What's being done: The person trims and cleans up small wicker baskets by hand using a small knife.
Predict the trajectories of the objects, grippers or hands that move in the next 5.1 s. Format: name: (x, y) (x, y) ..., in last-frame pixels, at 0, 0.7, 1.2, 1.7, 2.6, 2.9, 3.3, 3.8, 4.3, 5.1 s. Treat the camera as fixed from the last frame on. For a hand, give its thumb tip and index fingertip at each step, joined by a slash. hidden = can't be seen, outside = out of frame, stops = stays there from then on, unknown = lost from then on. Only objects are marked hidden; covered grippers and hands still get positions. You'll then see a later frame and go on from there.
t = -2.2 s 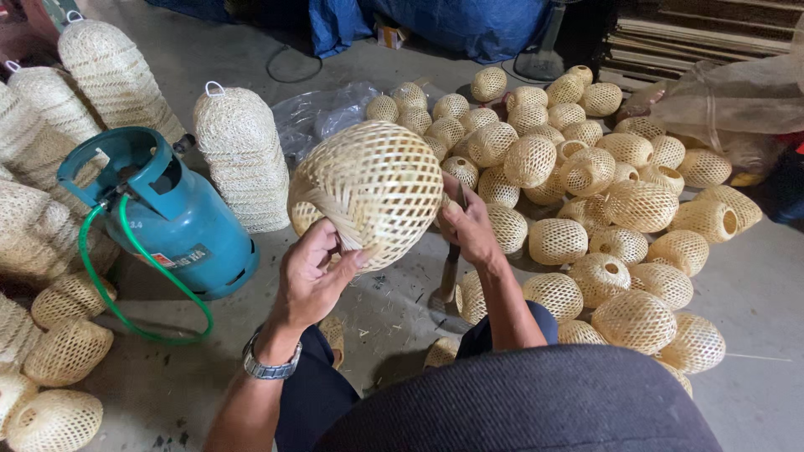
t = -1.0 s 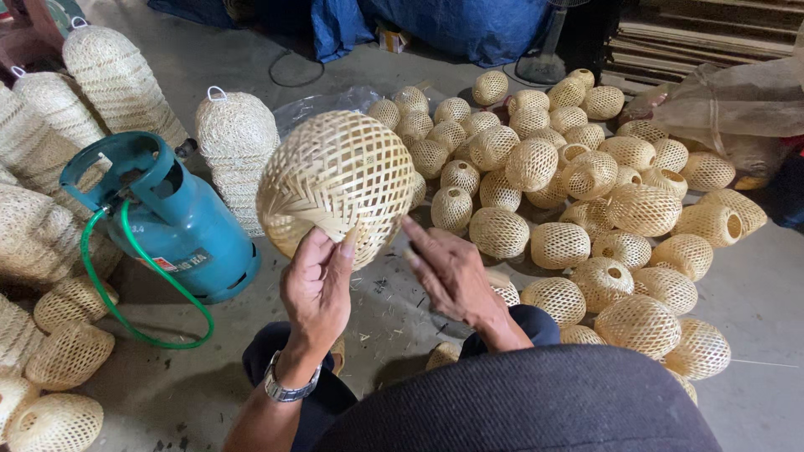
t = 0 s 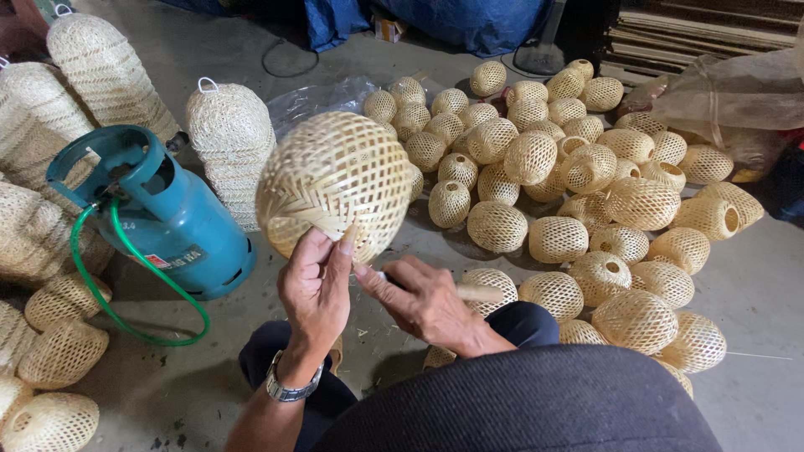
woven wicker basket: (334, 188) (309, 183) (296, 187) (312, 181) (352, 211) (337, 209) (345, 219) (353, 236) (353, 234) (342, 215)
knife with wooden handle: (450, 289) (406, 275) (390, 267) hidden hidden (427, 284) (413, 284) (462, 274) (414, 278) (457, 306)
left hand: (347, 241)/(348, 229) (349, 244)/(348, 235) (341, 242)/(342, 237) (344, 239)/(345, 238) (320, 240)/(323, 234) (336, 243)/(336, 242) (345, 243)/(346, 246) (350, 236)/(345, 247) (349, 235)/(333, 255) (331, 219)/(336, 217)
right hand: (383, 295)/(360, 268) (373, 274)/(381, 214) (364, 271)/(364, 225) (370, 257)/(368, 230) (456, 276)/(445, 253) (396, 296)/(392, 238) (393, 294)/(367, 242) (396, 287)/(368, 251) (390, 288)/(373, 237) (378, 324)/(347, 302)

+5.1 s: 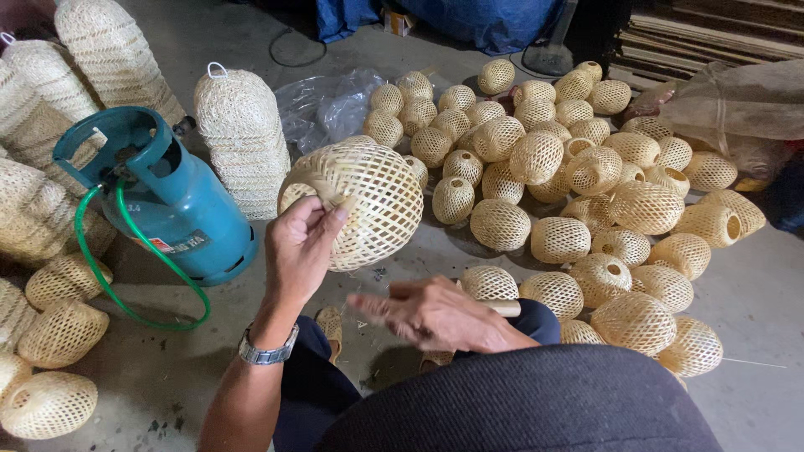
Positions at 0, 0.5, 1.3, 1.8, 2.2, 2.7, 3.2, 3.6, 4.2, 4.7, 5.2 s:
woven wicker basket: (353, 206) (358, 212) (367, 215) (379, 207) (389, 213) (384, 198) (386, 193) (391, 187) (383, 192) (388, 199) (385, 204)
knife with wooden handle: (465, 301) (460, 269) (466, 283) (475, 277) (482, 272) (464, 254) (464, 253) (461, 246) (459, 246) (466, 253) (464, 249)
left hand: (342, 210)/(347, 208) (353, 214)/(355, 218) (359, 216)/(362, 217) (345, 226)/(347, 217) (347, 230)/(345, 212) (355, 238)/(351, 218) (367, 240)/(368, 218) (372, 249)/(373, 222) (369, 246)/(363, 218) (374, 254)/(372, 235) (363, 249)/(364, 240)
right hand: (385, 316)/(354, 294) (394, 269)/(383, 214) (408, 277)/(391, 242) (426, 259)/(415, 229) (472, 214)/(465, 194) (450, 226)/(445, 175) (460, 226)/(442, 178) (454, 219)/(455, 161) (451, 233)/(450, 173) (456, 236)/(446, 183) (451, 242)/(444, 182)

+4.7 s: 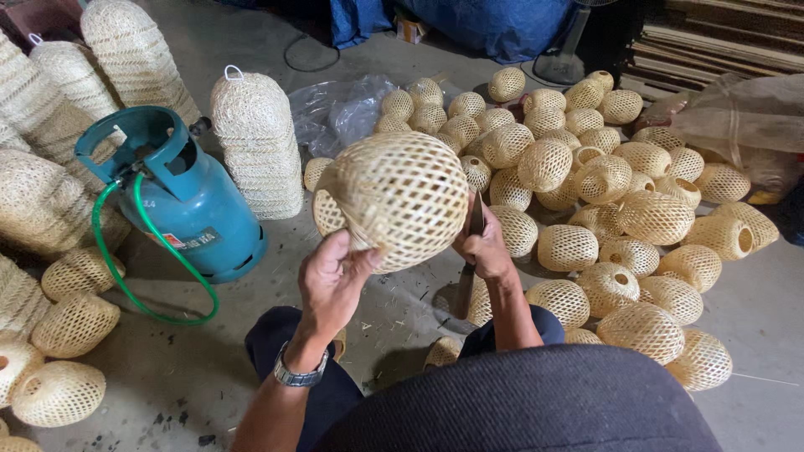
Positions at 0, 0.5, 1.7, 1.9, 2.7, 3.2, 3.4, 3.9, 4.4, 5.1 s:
woven wicker basket: (393, 201) (391, 206) (337, 188) (336, 191) (355, 211) (383, 228) (384, 211) (381, 204) (367, 215) (368, 227)
knife with wooden handle: (470, 256) (468, 252) (436, 258) (468, 289) (474, 284) (477, 281) (467, 266) (467, 265) (464, 280) (446, 273)
left hand: (378, 254)/(377, 236) (368, 249)/(369, 241) (377, 252)/(379, 237) (376, 255)/(373, 236) (373, 266)/(370, 256) (359, 280)/(366, 257) (334, 249)/(343, 233) (326, 235)/(326, 206) (314, 251)/(319, 234) (284, 243)/(314, 220)
right hand: (460, 238)/(450, 187) (455, 244)/(449, 186) (400, 249)/(395, 209) (427, 209)/(426, 178) (416, 234)/(414, 199) (457, 208)/(434, 209) (450, 232)/(443, 185) (431, 245)/(446, 183) (440, 242)/(451, 195) (424, 247)/(429, 203)

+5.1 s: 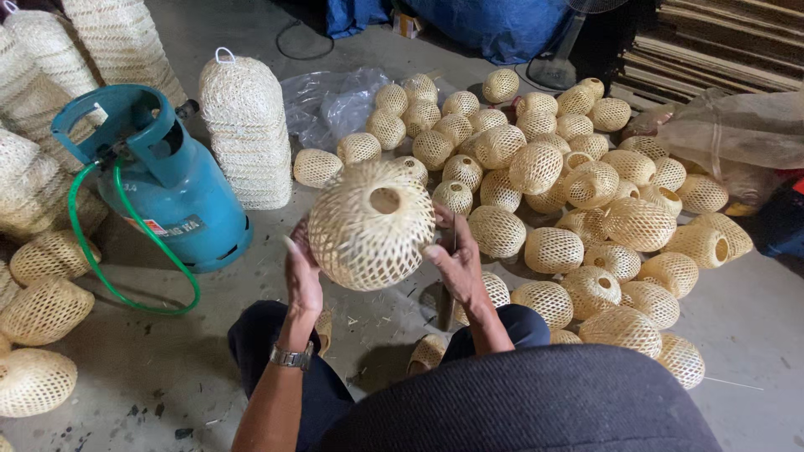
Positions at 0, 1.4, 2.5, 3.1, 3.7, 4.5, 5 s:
woven wicker basket: (371, 226) (376, 250) (383, 247) (382, 244) (385, 259) (380, 279) (387, 274)
knife with wooden handle: (447, 276) (471, 276) (465, 280) (443, 238) (448, 242) (461, 239) (474, 233)
left hand: (283, 238)/(313, 215) (343, 238)/(334, 194) (383, 257)/(340, 188) (376, 279)/(326, 184) (373, 303)/(349, 202) (346, 300)/(356, 208) (368, 314)/(352, 212)
right hand: (428, 249)/(433, 205) (423, 230)/(425, 196) (407, 256)/(424, 191) (404, 270)/(423, 192) (414, 284)/(418, 201) (430, 251)/(423, 236) (442, 193)/(442, 198)

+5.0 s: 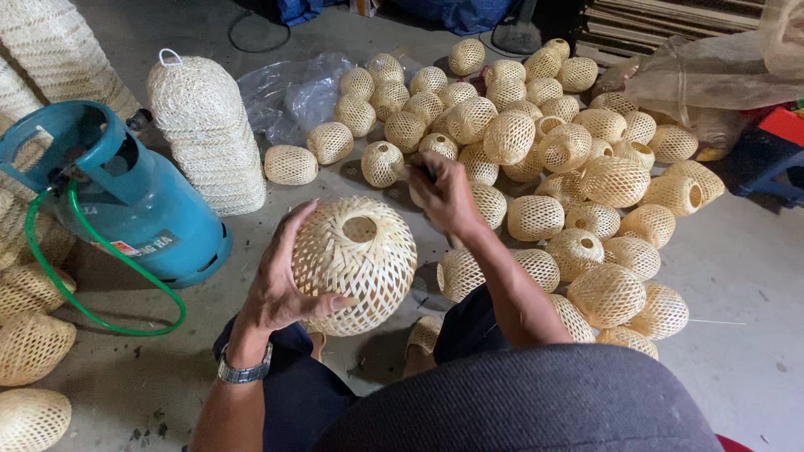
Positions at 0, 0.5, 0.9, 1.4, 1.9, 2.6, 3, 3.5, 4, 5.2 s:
woven wicker basket: (354, 265) (349, 251) (344, 241) (341, 241) (336, 243) (316, 233) stops
knife with wooden handle: (442, 211) (429, 218) (426, 225) (438, 242) (449, 253) (433, 260) (424, 254) (423, 259) hidden (446, 257)
left hand: (337, 309)/(311, 205) (364, 290)/(300, 201) (366, 289)/(296, 206) (369, 292)/(304, 210) (361, 300)/(286, 215) (362, 294)/(297, 252) (363, 298)/(301, 259) (363, 297)/(305, 258) (365, 293)/(297, 250) (361, 289)/(280, 243)
right hand: (405, 173)/(406, 178) (394, 204)/(398, 211) (393, 210)/(388, 200) (398, 210)/(386, 197) (413, 197)/(407, 204) (412, 251)/(413, 211) (393, 246)/(398, 190) (393, 246)/(382, 199) (387, 248)/(380, 207) (425, 191)/(424, 167)

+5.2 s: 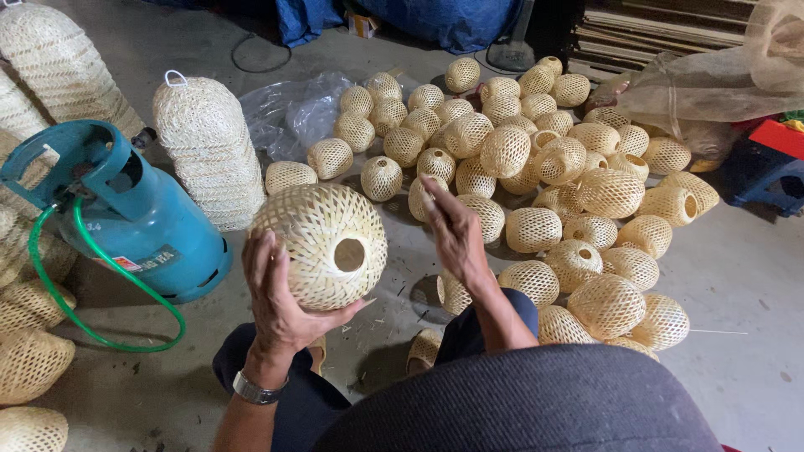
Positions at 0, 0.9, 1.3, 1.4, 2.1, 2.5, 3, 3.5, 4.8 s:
woven wicker basket: (319, 246) (347, 270) (346, 269) (347, 265) (357, 258) (354, 272) (353, 274) (350, 273) (336, 248)
knife with wooden handle: (445, 267) (414, 247) (415, 246) (417, 247) (443, 269) (449, 264) (451, 267) (444, 265) (417, 294)
left hand: (362, 300)/(283, 256) (326, 299)/(299, 213) (333, 301)/(300, 212) (333, 302)/(299, 212) (335, 310)/(308, 217) (316, 303)/(309, 219) (326, 302)/(309, 224) (331, 307)/(296, 216) (273, 269)/(261, 241)
right hand: (423, 204)/(423, 180) (388, 281)/(387, 211) (389, 285)/(383, 215) (392, 287)/(380, 210) (388, 265)/(395, 200) (389, 257)/(389, 206) (392, 270)/(385, 206) (394, 283)/(382, 204) (407, 213)/(372, 236)

